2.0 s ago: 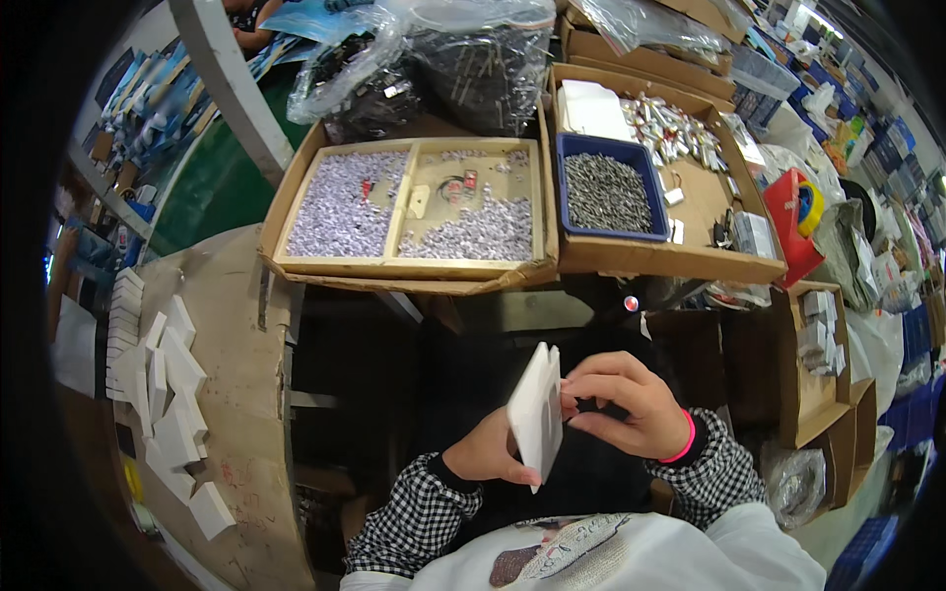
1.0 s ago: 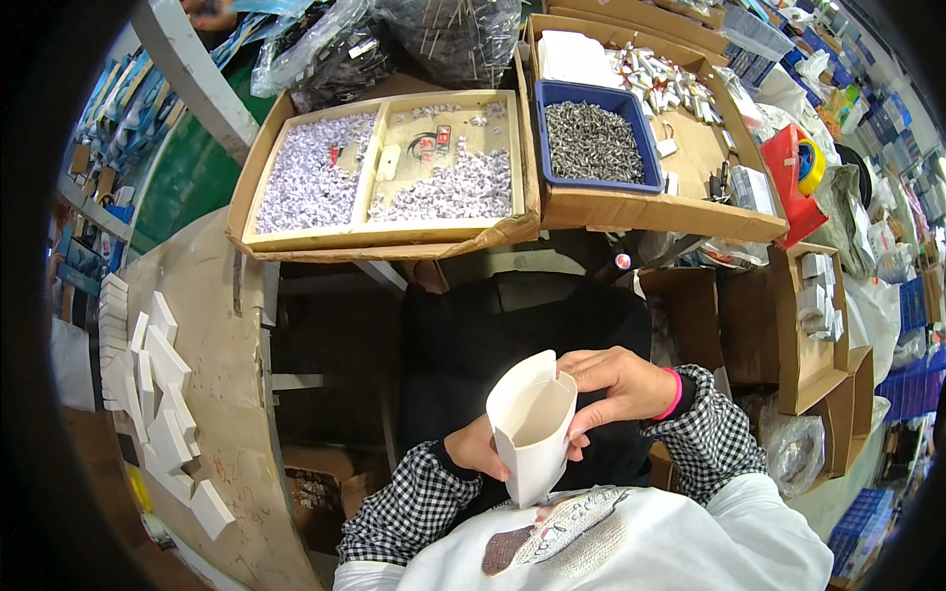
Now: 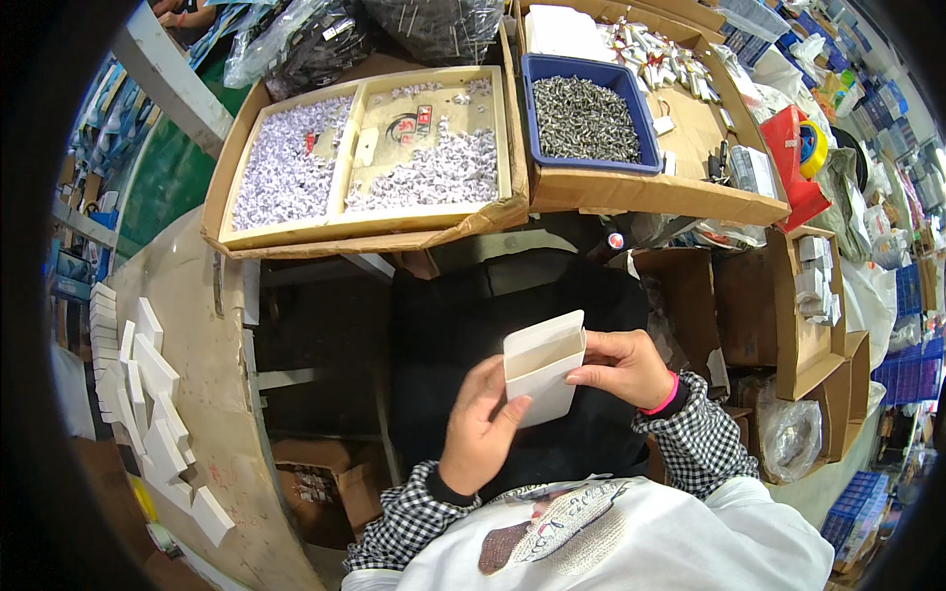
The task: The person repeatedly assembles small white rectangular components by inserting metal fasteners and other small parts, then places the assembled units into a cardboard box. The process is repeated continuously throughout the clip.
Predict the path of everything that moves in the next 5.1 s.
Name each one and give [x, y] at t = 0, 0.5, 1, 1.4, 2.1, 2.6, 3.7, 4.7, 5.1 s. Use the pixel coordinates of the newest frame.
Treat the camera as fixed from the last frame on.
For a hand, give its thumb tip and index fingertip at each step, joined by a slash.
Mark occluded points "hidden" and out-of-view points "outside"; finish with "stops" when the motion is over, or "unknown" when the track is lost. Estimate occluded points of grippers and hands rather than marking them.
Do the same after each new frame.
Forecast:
white paper box: [542, 369] [534, 404] [533, 412] [534, 420] [547, 400] [539, 397] [545, 438] [540, 436] [509, 416]
left hand: [522, 401]/[513, 361] [520, 428]/[501, 373] [507, 407]/[504, 384] [511, 405]/[513, 392] [582, 428]/[517, 352] [570, 411]/[506, 349] [537, 428]/[527, 400] [525, 408]/[523, 395] [480, 382]/[471, 369]
right hand: [569, 380]/[554, 337] [562, 411]/[564, 360] [566, 392]/[556, 360] [564, 404]/[557, 387] [555, 377]/[547, 356] [547, 377]/[539, 361] [562, 411]/[555, 397] [822, 188]/[812, 182] [833, 192]/[823, 196]

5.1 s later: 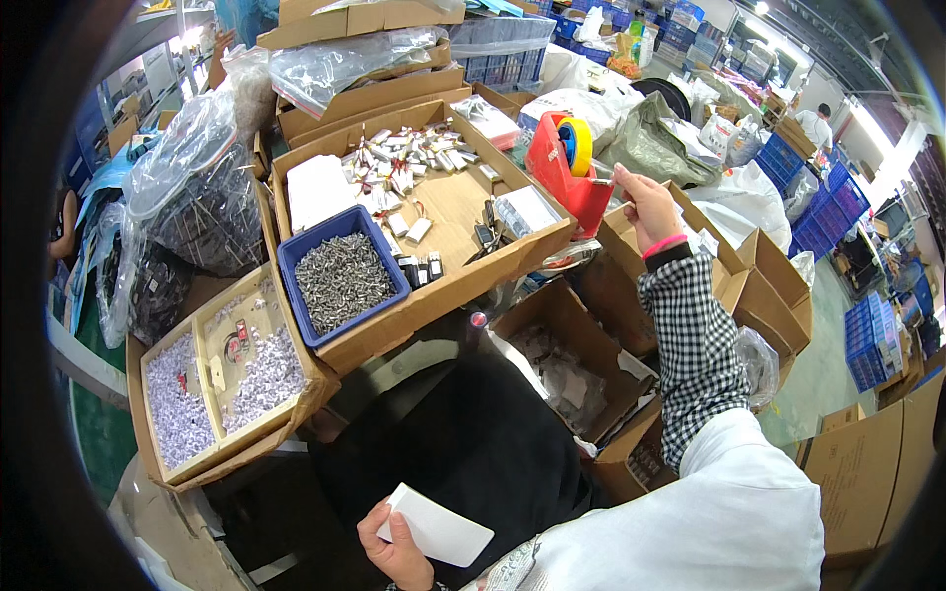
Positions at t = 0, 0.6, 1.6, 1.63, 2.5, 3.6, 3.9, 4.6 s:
white paper box: [438, 527] [435, 532] [427, 522] [428, 522] [429, 494] [444, 492] [435, 487] [424, 487]
small folded paper leaflet: hidden hidden hidden hidden hidden [529, 210] [540, 198] [454, 213]
piece of clear tape: [603, 180] [585, 210] [426, 509] [426, 510] hidden hidden hidden hidden
left hand: [397, 513]/[385, 506] [412, 525]/[378, 509] [438, 527]/[390, 502] [438, 527]/[395, 503] [440, 520]/[354, 474] [415, 518]/[463, 468] [404, 511]/[453, 463] [393, 518]/[443, 467]
right hand: [619, 165]/[612, 176] [594, 211]/[585, 214] [427, 503]/[417, 478] [426, 504]/[416, 479] [442, 499]/[418, 453] [535, 196]/[532, 188] [535, 177]/[528, 159] [439, 207]/[422, 194]

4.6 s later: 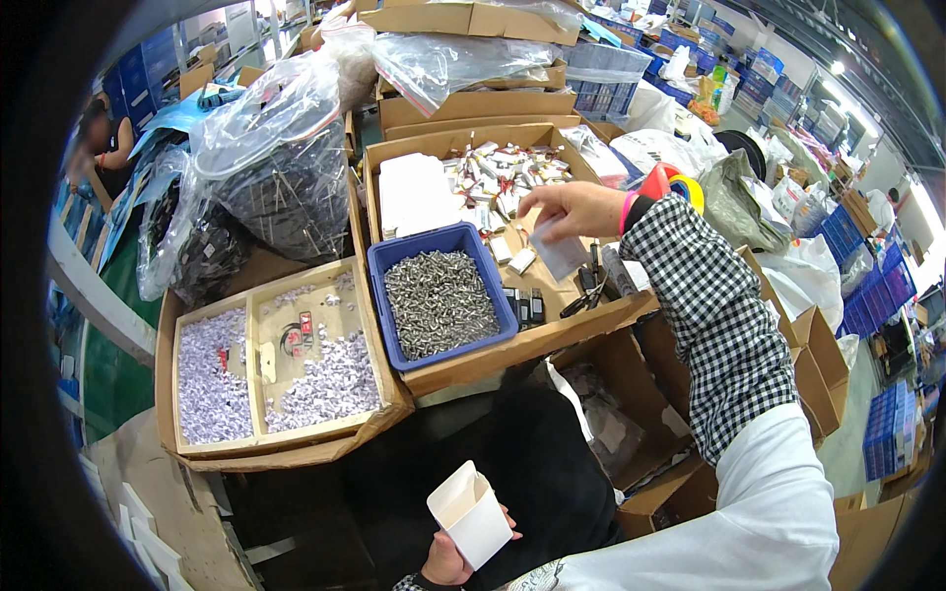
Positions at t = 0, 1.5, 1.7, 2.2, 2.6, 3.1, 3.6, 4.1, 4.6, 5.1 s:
white paper box: [470, 516] [456, 530] [467, 540] [452, 529] [464, 519] stops
small folded paper leaflet: [557, 248] [440, 543] [455, 539] hidden hidden hidden hidden hidden hidden hidden
small silver battery with wires: [522, 260] [458, 574] hidden hidden hidden hidden hidden hidden hidden hidden
small black screwdriver: [578, 304] [578, 304] [578, 304] [578, 304] [578, 304] [578, 304] [566, 295] [558, 289] stops
left hand: [434, 542]/[490, 497] [416, 550]/[480, 498] [437, 565]/[484, 504] [419, 556]/[472, 499] [430, 543]/[483, 493] [439, 534]/[484, 489] [438, 536]/[484, 489] stops
right hand: [544, 239]/[526, 221] [482, 554]/[459, 553] [472, 538]/[449, 531] [545, 308]/[539, 293] [550, 301]/[545, 286] [576, 255]/[573, 246] [572, 279]/[568, 264] [540, 259]/[551, 247] [571, 255]/[568, 248] [540, 274]/[537, 252]

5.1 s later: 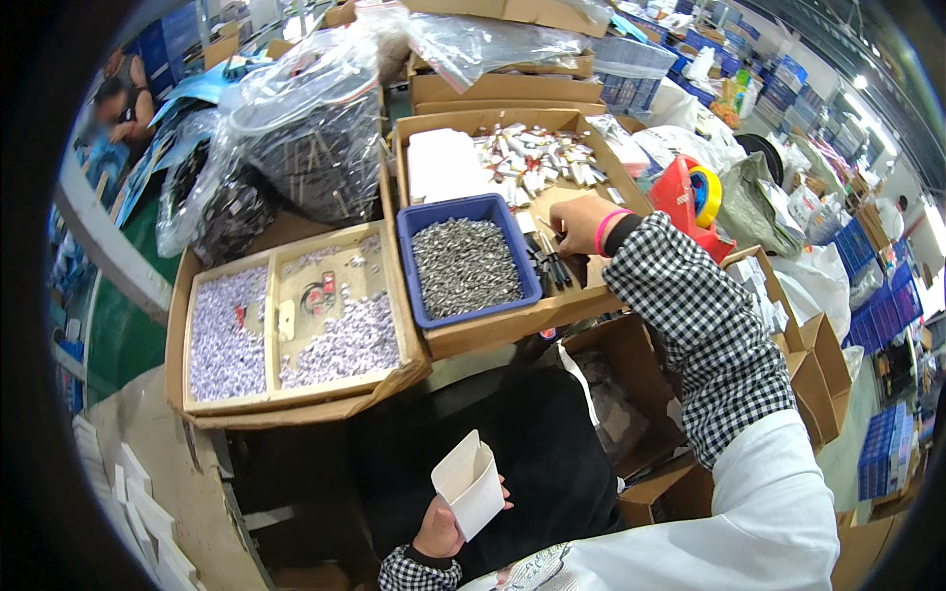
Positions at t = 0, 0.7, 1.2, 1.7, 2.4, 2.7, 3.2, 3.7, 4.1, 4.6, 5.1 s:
white paper box: [469, 486] [476, 518] [454, 513] [416, 499] [405, 490] [399, 488] [383, 490] [371, 494] [416, 501] [433, 486] [429, 486]
short black USB cable: [563, 248] [466, 527] [439, 537] [417, 504] [407, 496] [400, 496] [383, 494] hidden hidden hidden hidden
left hand: [438, 507]/[485, 461] [466, 565]/[481, 474] [452, 561]/[457, 471] [405, 548]/[425, 465] [386, 533]/[418, 461] [378, 531]/[411, 461] [362, 531]/[391, 460] [345, 530]/[384, 454] [380, 533]/[435, 451] [400, 524]/[454, 453] [396, 524]/[449, 452]
right hand: [560, 252]/[559, 231] [490, 523]/[465, 514] [449, 522]/[441, 509] [371, 337]/[365, 326] [368, 272]/[374, 262] [285, 266]/[285, 261] [257, 299]/[258, 291] [351, 482]/[337, 474] [401, 499]/[384, 481] [472, 268]/[471, 257] [478, 269]/[472, 260]

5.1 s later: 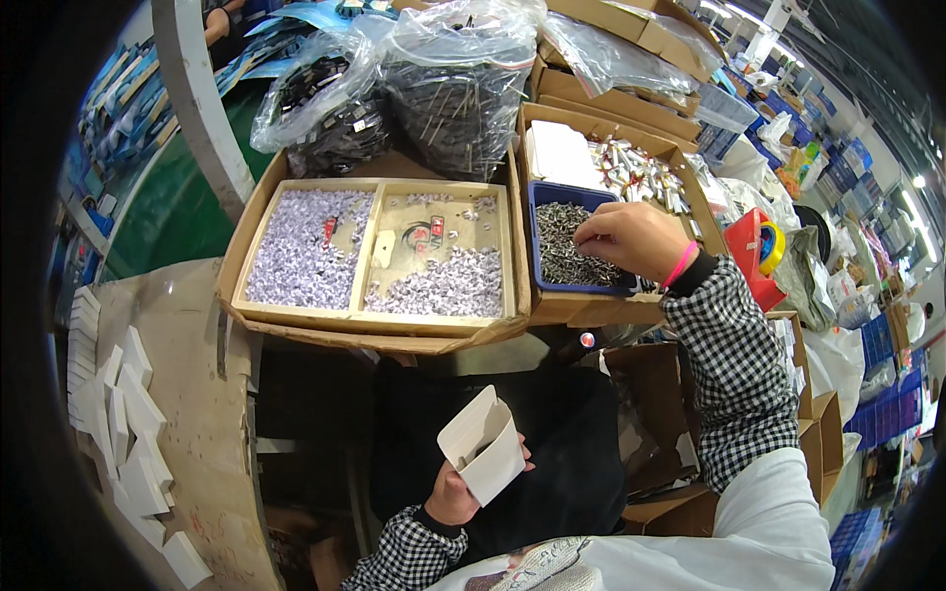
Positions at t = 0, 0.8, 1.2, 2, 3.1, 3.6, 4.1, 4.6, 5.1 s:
white paper box: [482, 446] [515, 456] [516, 499] [511, 513] [530, 514] [527, 517] [526, 517] [519, 517] [514, 521]
left hand: [444, 476]/[503, 419] [481, 477]/[503, 440] [498, 495]/[496, 477] [490, 512]/[488, 486] [533, 524]/[509, 465] [524, 529]/[513, 477] [524, 532]/[516, 480] [512, 528]/[502, 491] [508, 531]/[499, 501]
right hand: [588, 253]/[582, 244] [544, 452]/[542, 418] [546, 487]/[541, 472] [540, 503]/[528, 492] [542, 498]/[532, 486] [541, 498]/[529, 489] [542, 497]/[532, 487] [539, 506]/[530, 484] [533, 510]/[525, 497]

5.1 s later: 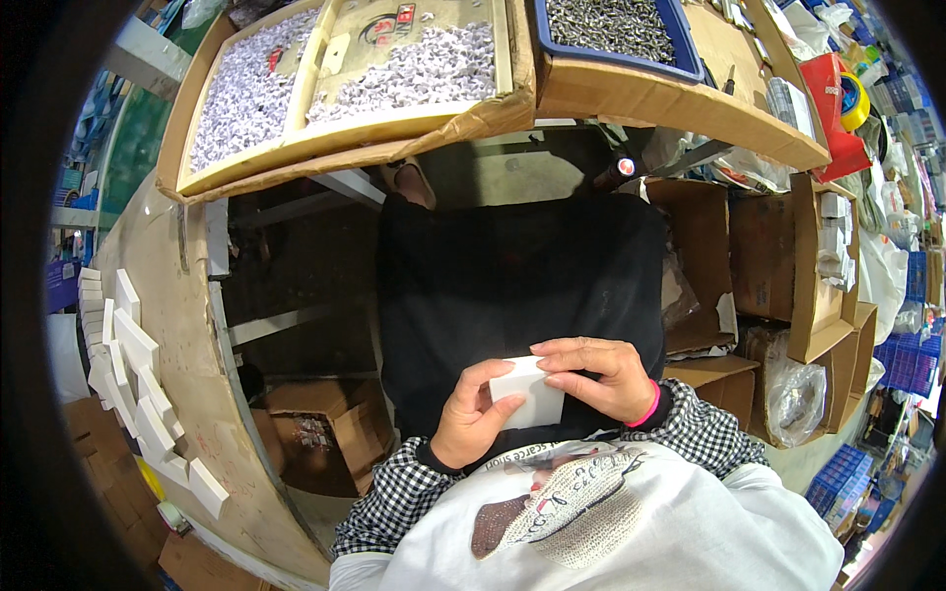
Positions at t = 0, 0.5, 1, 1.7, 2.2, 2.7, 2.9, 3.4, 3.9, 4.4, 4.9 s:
white paper box: [528, 393] [529, 382] [516, 380] [518, 378] [515, 381] [514, 360] [527, 369] [516, 368] [519, 375] [474, 352] hidden
piece of clear tape: hidden hidden hidden [855, 144] [849, 167] [788, 182] [610, 287] [522, 356] hidden hidden hidden
left hand: [521, 405]/[510, 366] [520, 372]/[520, 354] [495, 355]/[491, 342] [500, 348]/[498, 335] [499, 355]/[497, 338] [497, 345]/[488, 321] [520, 360]/[511, 332] [517, 373]/[495, 324] [511, 371]/[511, 351] [475, 345]/[450, 304] [170, 371]/[138, 371]
right hand: [552, 381]/[543, 362] [568, 370]/[552, 352] [750, 251]/[746, 239] [870, 146]/[857, 135] [860, 177]/[846, 170] [793, 197]/[783, 192] [628, 290]/[611, 266] [542, 348]/[535, 314] [524, 365]/[525, 322] [565, 338]/[558, 311] [538, 347]/[527, 336]

